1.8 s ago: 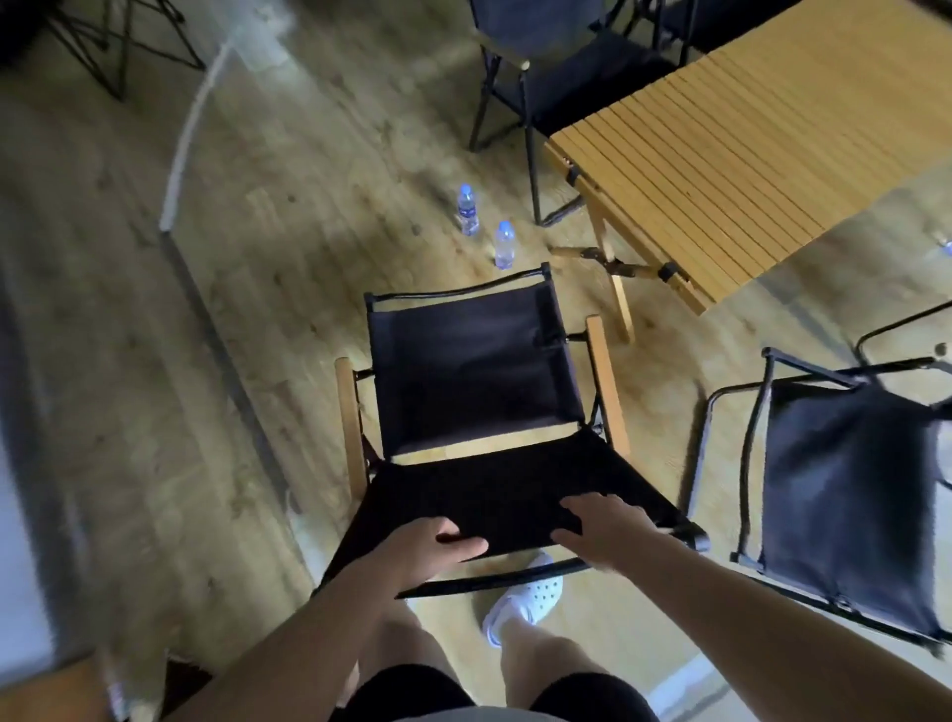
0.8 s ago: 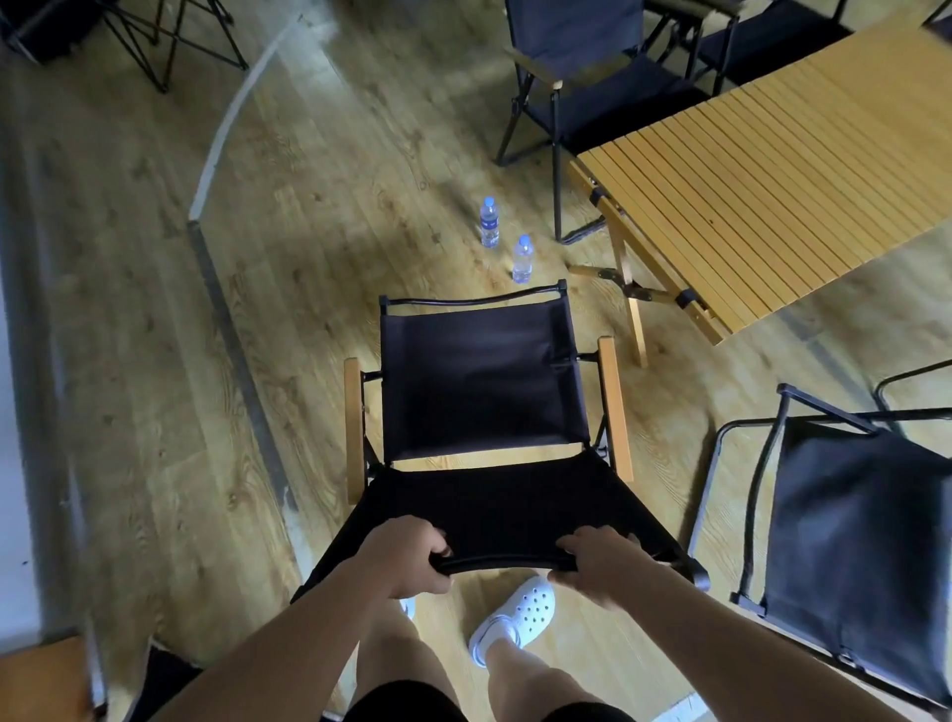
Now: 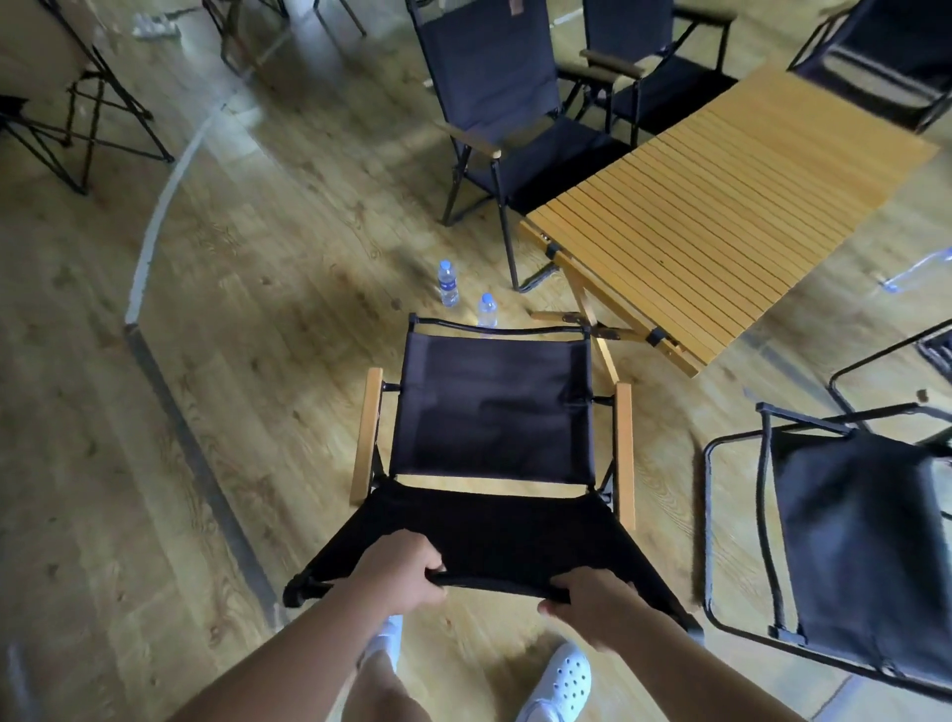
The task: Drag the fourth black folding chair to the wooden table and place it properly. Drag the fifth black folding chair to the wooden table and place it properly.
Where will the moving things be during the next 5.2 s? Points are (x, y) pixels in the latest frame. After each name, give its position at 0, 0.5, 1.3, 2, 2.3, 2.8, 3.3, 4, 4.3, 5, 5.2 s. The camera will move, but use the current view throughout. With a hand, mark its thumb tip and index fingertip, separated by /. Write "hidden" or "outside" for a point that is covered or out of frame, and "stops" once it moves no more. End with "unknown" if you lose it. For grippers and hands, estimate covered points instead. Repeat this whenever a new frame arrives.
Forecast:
black folding chair: (498, 459) (493, 440) (494, 396) (489, 385) (485, 384) (487, 387) (486, 378) stops
left hand: (441, 590)/(434, 583) (388, 513)/(391, 507) (359, 387)/(347, 383) (354, 354)/(345, 355) (354, 355)/(341, 353) (355, 357)/(342, 357) (384, 361)/(399, 347) (596, 428)/(588, 404) (696, 435)/(678, 410) outside outside
right hand: (538, 601)/(546, 585) (476, 561)/(494, 549) (422, 464)/(438, 478) (403, 431)/(414, 448) (402, 430)/(409, 443) (402, 431)/(413, 446) (466, 447)/(502, 472) (654, 455)/(661, 486) (769, 504)/(790, 526) outside outside

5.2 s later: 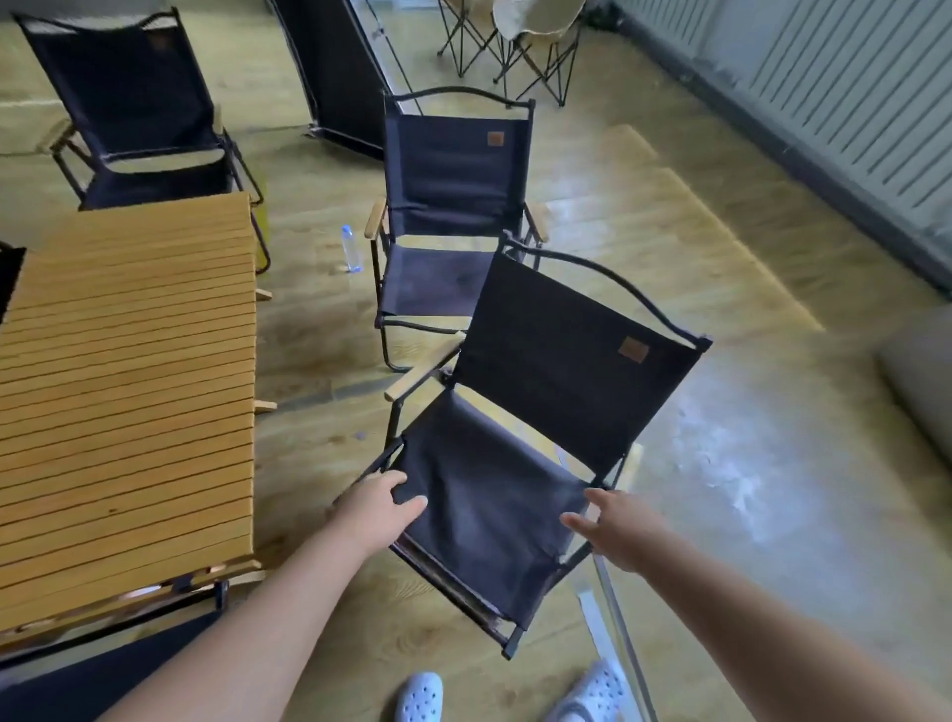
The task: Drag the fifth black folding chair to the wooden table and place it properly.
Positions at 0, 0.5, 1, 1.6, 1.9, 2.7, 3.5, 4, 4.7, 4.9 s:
black folding chair: (521, 447) (521, 447) (521, 447) (521, 447) (521, 447) (521, 447) (511, 438) (505, 434) (446, 421) (438, 426)
left hand: (424, 495)/(405, 475) (581, 467)/(552, 455) (656, 412)/(628, 406) (656, 301)/(625, 307) (649, 270)/(619, 281) (609, 249)/(585, 279) (634, 276)/(629, 305) (629, 284)/(618, 308) (588, 333)/(564, 347) (578, 345)/(550, 352)
right hand: (562, 513)/(586, 502) (693, 459)/(701, 442) (775, 418)/(775, 408) (763, 272)/(757, 266) (738, 224)/(719, 221) (616, 182)/(583, 180) (590, 246)/(555, 271) (581, 252)/(544, 272) (557, 276)/(526, 288) (552, 287)/(512, 294)

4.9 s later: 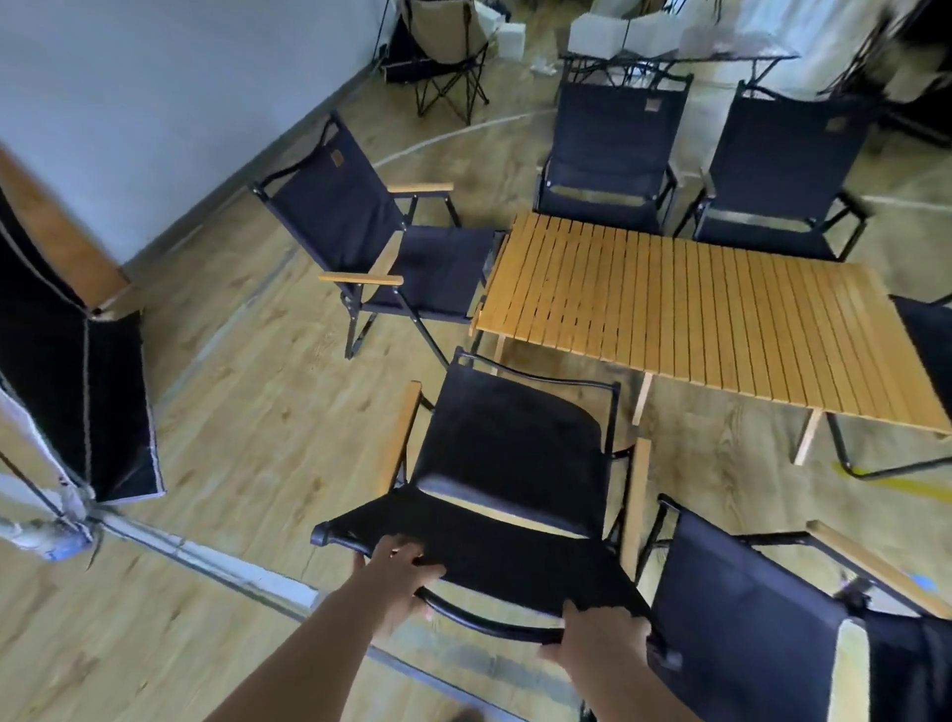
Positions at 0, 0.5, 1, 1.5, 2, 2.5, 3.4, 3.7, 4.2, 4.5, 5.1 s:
black folding chair: (503, 494) (531, 472) (535, 476) (531, 469) (514, 457) stops
black folding chair: (803, 633) (803, 633) (803, 633) (803, 633) (803, 633) (803, 633) (803, 633) outside outside outside (913, 632)
left hand: (425, 596)/(445, 560) (470, 547)/(477, 514) (484, 562)/(487, 521) (547, 591)/(542, 585) outside outside outside outside outside outside outside
right hand: (534, 641)/(566, 590) (566, 586)/(596, 546) (580, 597)/(617, 554) (717, 671)/(726, 616) outside unknown

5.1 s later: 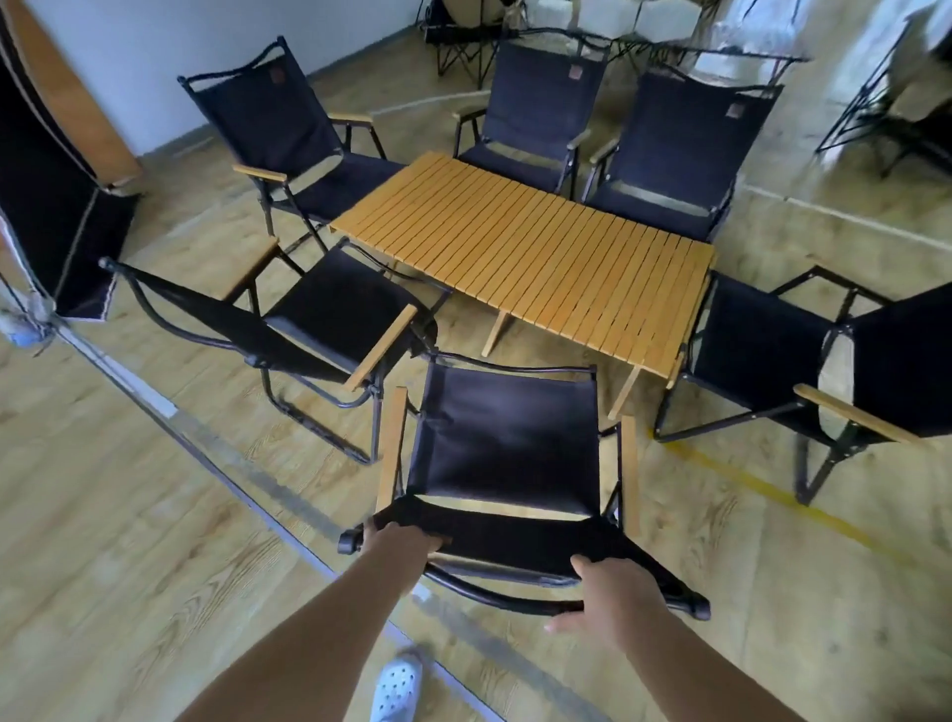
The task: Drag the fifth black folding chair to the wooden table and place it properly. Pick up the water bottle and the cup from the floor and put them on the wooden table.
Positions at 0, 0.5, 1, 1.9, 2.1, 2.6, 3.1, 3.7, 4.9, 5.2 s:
black folding chair: (506, 484) (500, 446) (496, 442) (465, 422) stops
clear water bottle with blue cap: (613, 510) (613, 510) (613, 510) (613, 510) (613, 510) (613, 510) (613, 510) (608, 502) (680, 353) (663, 310)
left hand: (403, 560)/(447, 529) (368, 430)/(395, 425) (359, 412)/(395, 413) (596, 558)/(584, 534) (645, 583)/(630, 551) (622, 467)/(605, 447) (606, 419)/(595, 408) (577, 428)/(572, 409) (634, 338)/(625, 323) (628, 317)/(620, 305)
right hand: (544, 620)/(578, 555) (457, 505)/(505, 489) (444, 491)/(493, 500) (660, 611)/(679, 589) (725, 648)/(743, 624) (679, 547)/(691, 524) (644, 484)/(649, 462) (622, 499)/(614, 487) (703, 322)/(699, 316) (683, 286)/(680, 277)

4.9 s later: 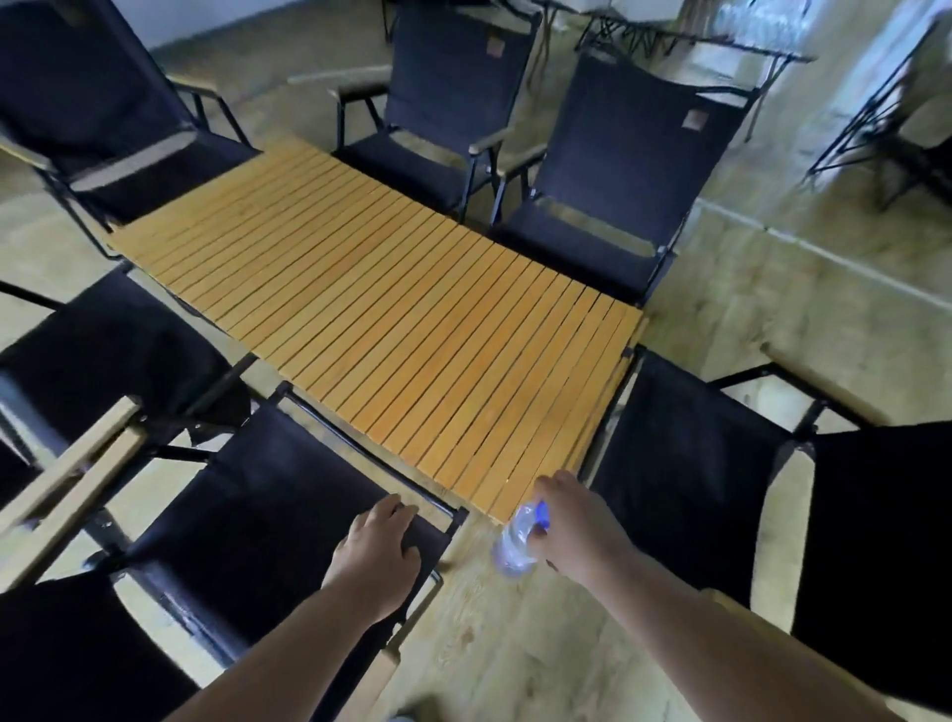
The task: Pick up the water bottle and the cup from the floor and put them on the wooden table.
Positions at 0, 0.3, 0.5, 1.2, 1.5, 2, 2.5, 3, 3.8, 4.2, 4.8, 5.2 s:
clear water bottle with blue cap: (519, 539) (509, 454) (503, 448) (505, 456) stops
left hand: (411, 540)/(416, 495) (409, 495)/(415, 457) (407, 477)/(412, 444) (524, 439)/(532, 405) (662, 492)/(665, 458) (874, 561)/(876, 536) (892, 487)/(883, 474) (928, 437)/(913, 432) outside outside (920, 241)/(892, 237) (882, 218)/(858, 219)
right hand: (535, 523)/(536, 503) (514, 447)/(515, 425) (509, 432)/(511, 413) (602, 450)/(614, 409) (806, 542)/(815, 498) outside outside outside outside outside outside/(928, 210) (904, 171)/(872, 166)

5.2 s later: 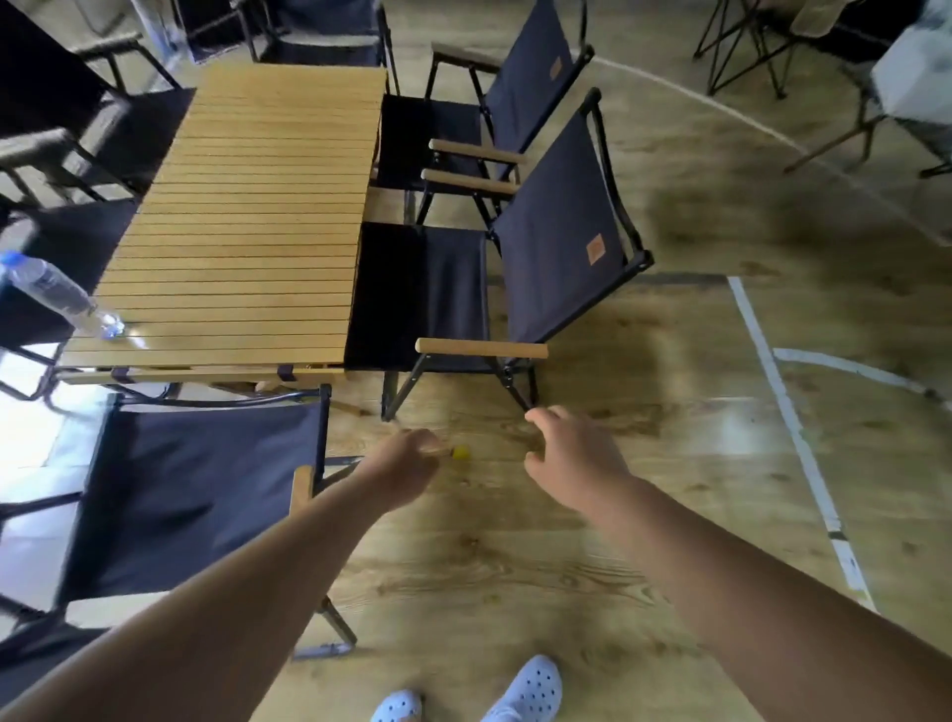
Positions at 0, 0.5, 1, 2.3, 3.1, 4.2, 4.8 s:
pale yellow cup: (403, 456) (403, 456) (403, 456) (410, 447) (348, 356) (322, 325) (322, 325)
left hand: (431, 455)/(443, 441) (426, 432)/(429, 419) (418, 412)/(418, 398) (409, 455)/(407, 427) (344, 359)/(349, 327) (386, 341)/(392, 305) (547, 280)/(548, 244)
right hand: (529, 447)/(527, 408) (481, 385)/(473, 356) (438, 366)/(433, 333) (424, 355)/(438, 339) (423, 356)/(434, 339) (450, 359)/(452, 328) (674, 311)/(672, 277)

